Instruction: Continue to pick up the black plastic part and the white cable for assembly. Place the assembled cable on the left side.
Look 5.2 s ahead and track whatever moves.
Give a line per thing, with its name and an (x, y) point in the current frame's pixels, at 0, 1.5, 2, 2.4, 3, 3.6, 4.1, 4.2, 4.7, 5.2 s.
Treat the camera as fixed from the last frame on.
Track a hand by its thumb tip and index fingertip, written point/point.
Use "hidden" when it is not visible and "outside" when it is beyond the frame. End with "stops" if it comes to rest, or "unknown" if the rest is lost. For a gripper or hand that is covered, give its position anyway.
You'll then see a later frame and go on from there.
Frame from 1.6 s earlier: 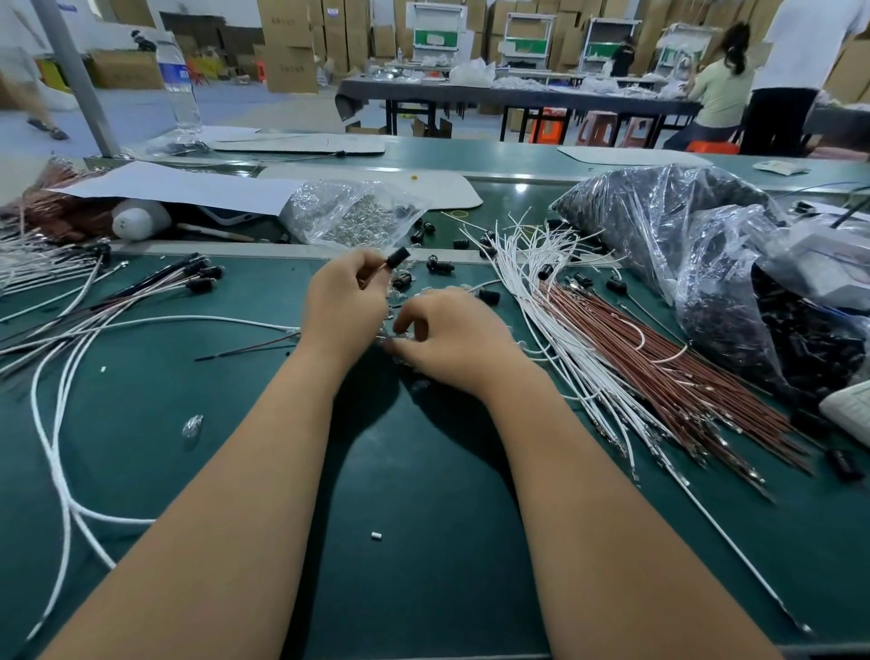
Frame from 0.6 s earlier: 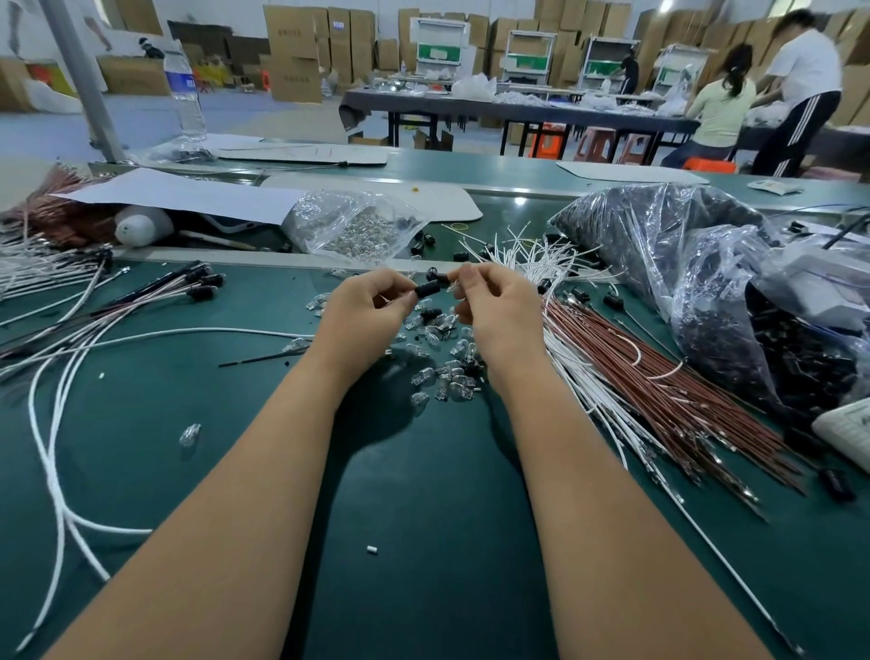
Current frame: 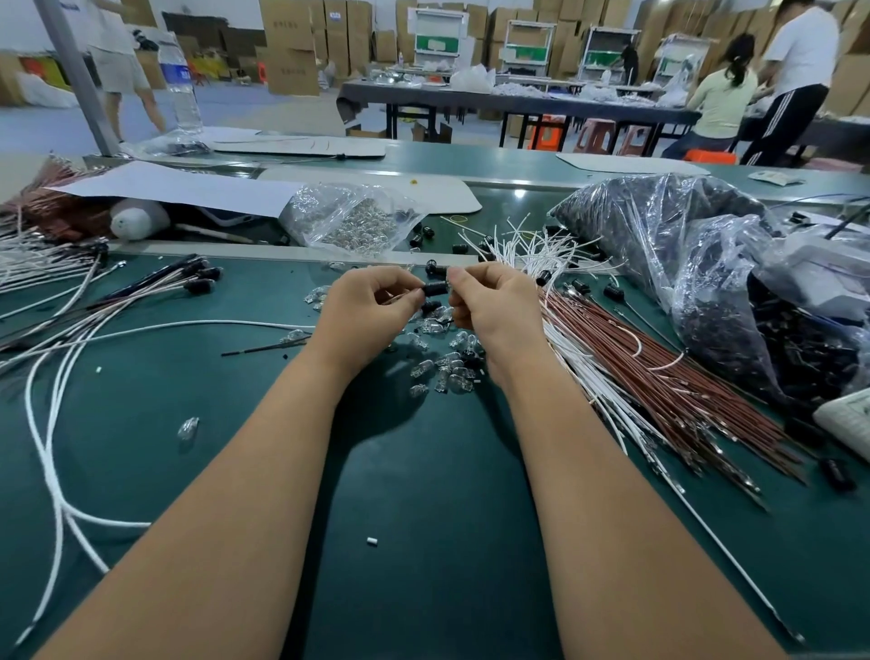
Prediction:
black plastic socket with wire leads: (435, 288) (436, 281) (437, 273) (427, 254) (499, 241) (233, 265) stops
white cable: (136, 328) (139, 329) (143, 332) (143, 330) (156, 308) (38, 372) (67, 361) stops
left hand: (419, 293)/(425, 294) (439, 287)/(439, 306) (440, 284)/(439, 304) (425, 268)/(439, 258) (380, 256)/(384, 261) (136, 275)/(123, 253) (281, 269)/(300, 264) (310, 268)/(325, 264) (420, 299)/(412, 273) (391, 282)/(422, 231)
right hand: (451, 269)/(451, 281) (434, 269)/(450, 274) (441, 265)/(458, 277) (461, 250)/(435, 243) (508, 248)/(507, 238) (389, 312)/(380, 306) (248, 393)/(215, 377) (295, 366)/(278, 349) (528, 313)/(527, 310) (546, 284)/(532, 271)

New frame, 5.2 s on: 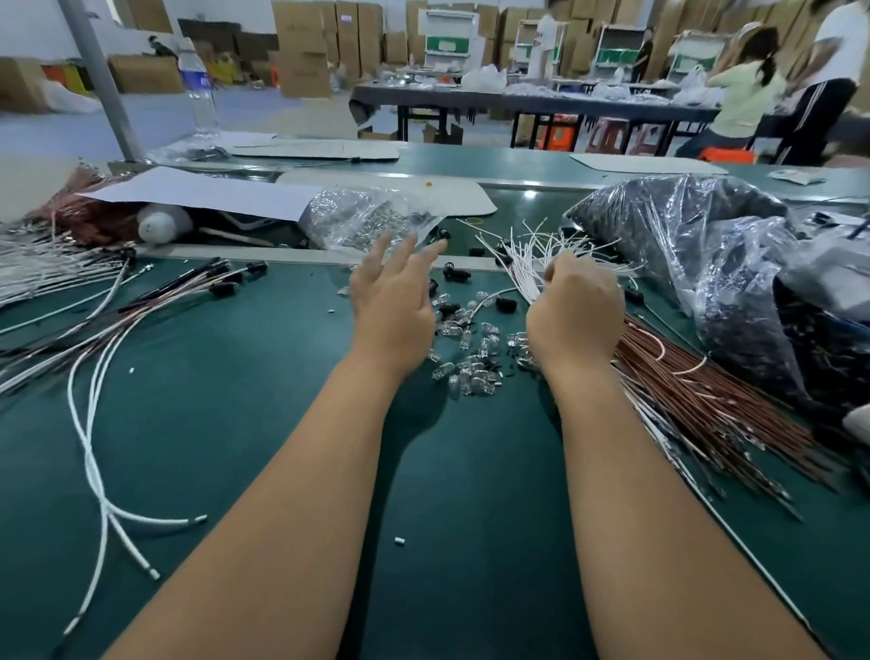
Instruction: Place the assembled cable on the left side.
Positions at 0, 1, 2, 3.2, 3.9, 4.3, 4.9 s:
white cable: (598, 320) (646, 356) (657, 370) (662, 376) (661, 375) (656, 371) (450, 260)
black plastic socket: hidden hidden (445, 312) (437, 277) (448, 279) (455, 286) (479, 268)
left hand: (412, 285)/(443, 235) (456, 286)/(440, 295) (459, 314)/(445, 304) (427, 282)/(430, 252) (445, 293)/(435, 261) (444, 297)/(448, 279) (325, 271)/(334, 236)
right hand: (566, 287)/(552, 274) (477, 286)/(462, 283) (483, 299)/(466, 290) (479, 282)/(465, 277) (483, 282)/(466, 268) (463, 293)/(454, 281) (495, 277)/(486, 262)

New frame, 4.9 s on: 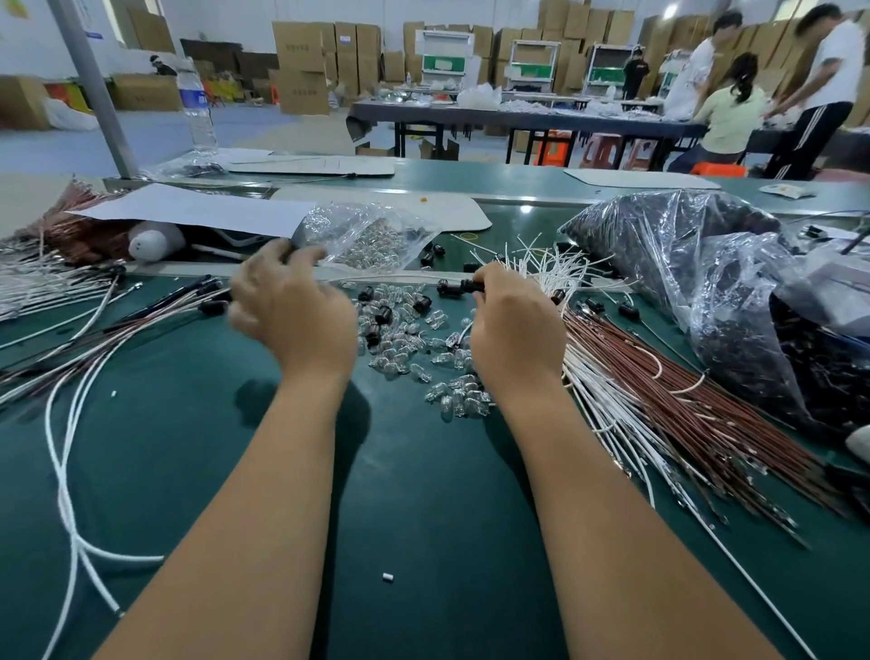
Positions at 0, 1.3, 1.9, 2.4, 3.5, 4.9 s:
white cable: (442, 278) (158, 339) (147, 340) (151, 336) (163, 327) (130, 337)
black plastic socket: (472, 286) (449, 302) (442, 291) (450, 291) (455, 306) (430, 293)
thin brown wires: hidden hidden hidden hidden (646, 357) (558, 314)
left hand: (315, 290)/(324, 254) (437, 303)/(441, 300) (428, 291)/(431, 290) (439, 294)/(440, 293) (436, 305)/(445, 306) (417, 288)/(422, 294)
right hand: (488, 295)/(479, 279) (454, 310)/(446, 295) (477, 283)/(470, 285) (466, 284)/(462, 286) (591, 335)/(596, 336) (499, 291)/(479, 290)

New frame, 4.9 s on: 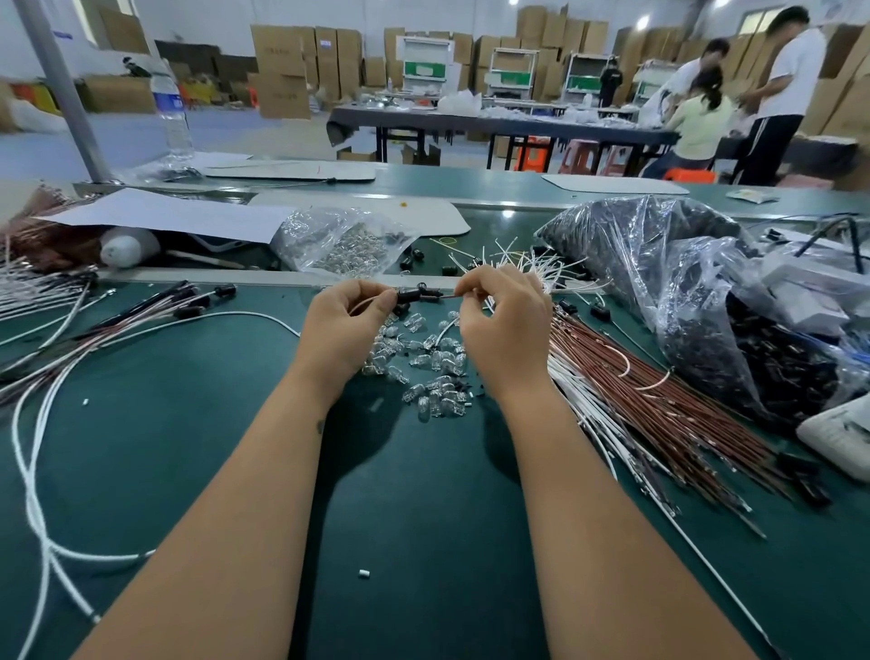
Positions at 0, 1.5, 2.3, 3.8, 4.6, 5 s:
black plastic socket: (406, 297) (419, 307) (438, 294) (424, 300) stops
thin brown wires: (530, 316) (477, 316) (397, 292) (328, 337) (323, 360) (319, 360)
left hand: (394, 292)/(398, 298) (404, 300)/(410, 304) (368, 298)/(376, 273) (405, 306)/(408, 304) (409, 304)/(413, 317) (407, 299)/(409, 312)
right hand: (473, 294)/(454, 294) (444, 307)/(427, 283) (445, 299)/(438, 290) (450, 293)/(443, 293) (440, 289)/(439, 292) (435, 302)/(428, 300)

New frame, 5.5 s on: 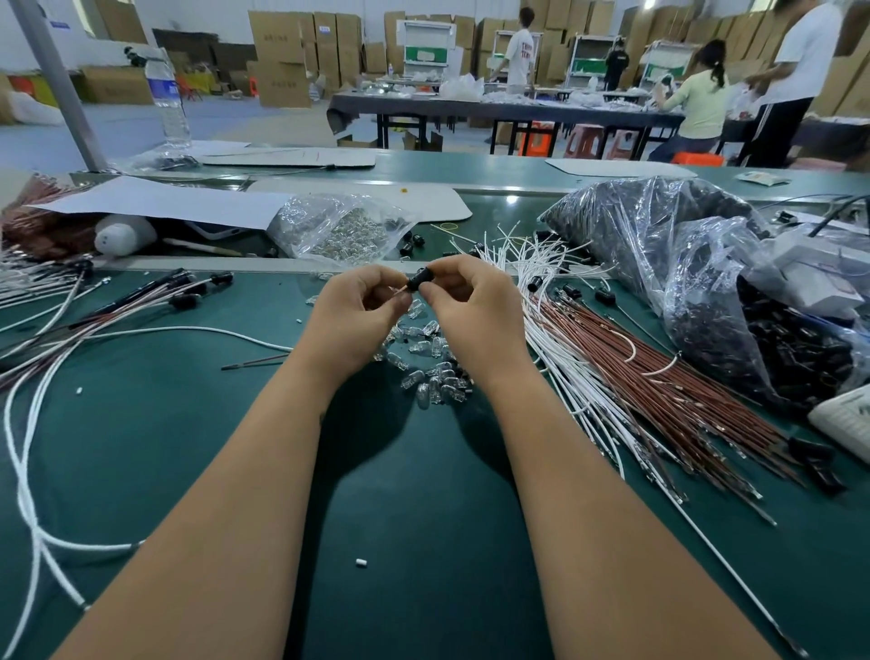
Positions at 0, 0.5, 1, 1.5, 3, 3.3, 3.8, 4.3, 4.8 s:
thin brown wires: (313, 343) (324, 318) (327, 327) (321, 326) (320, 325) (318, 324) (327, 327) (331, 341) (322, 344)
left hand: (409, 296)/(414, 291) (403, 291)/(410, 280) (414, 289)/(410, 295) (412, 289)/(410, 297) (410, 293)/(410, 284) (403, 290)/(406, 284) (406, 298)/(404, 301) (414, 304)/(415, 312) (404, 292)/(409, 306)
right hand: (422, 288)/(424, 274) (396, 299)/(405, 276) (413, 284)/(419, 275) (411, 276)/(421, 268) (413, 288)/(420, 276) (425, 277)/(424, 271) (433, 272)/(429, 273) (437, 274)/(438, 271) (441, 275)/(440, 273)

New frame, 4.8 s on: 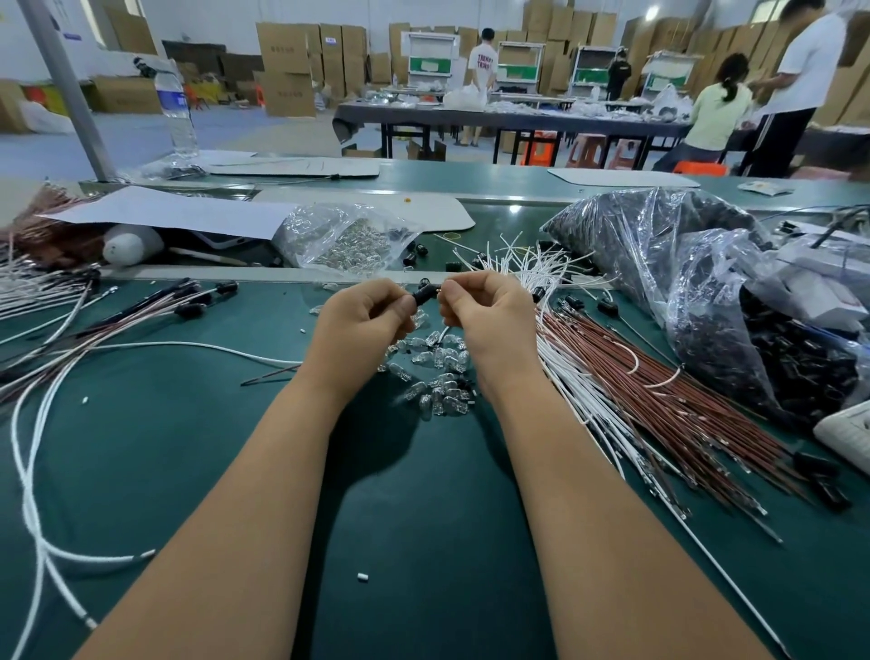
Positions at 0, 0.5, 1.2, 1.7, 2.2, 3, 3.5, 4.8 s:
black plastic socket: (424, 294) (427, 299) (421, 294) (422, 290) (372, 264) (435, 283) (433, 296) (427, 291)
thin brown wires: (326, 354) (328, 356) (320, 358) (319, 350) (314, 327) (320, 342) (317, 343) (321, 332)
left hand: (408, 303)/(412, 317) (415, 312)/(415, 322) (412, 302)/(410, 312) (414, 305)/(426, 299) (371, 269)/(381, 263) (406, 301)/(412, 296) stops
right hand: (444, 286)/(444, 284) (446, 283)/(443, 290) (429, 300)/(429, 298) (427, 284)/(437, 282) (396, 350)/(396, 326) (419, 288)/(419, 278) (414, 300)/(408, 300) (453, 283)/(450, 280)

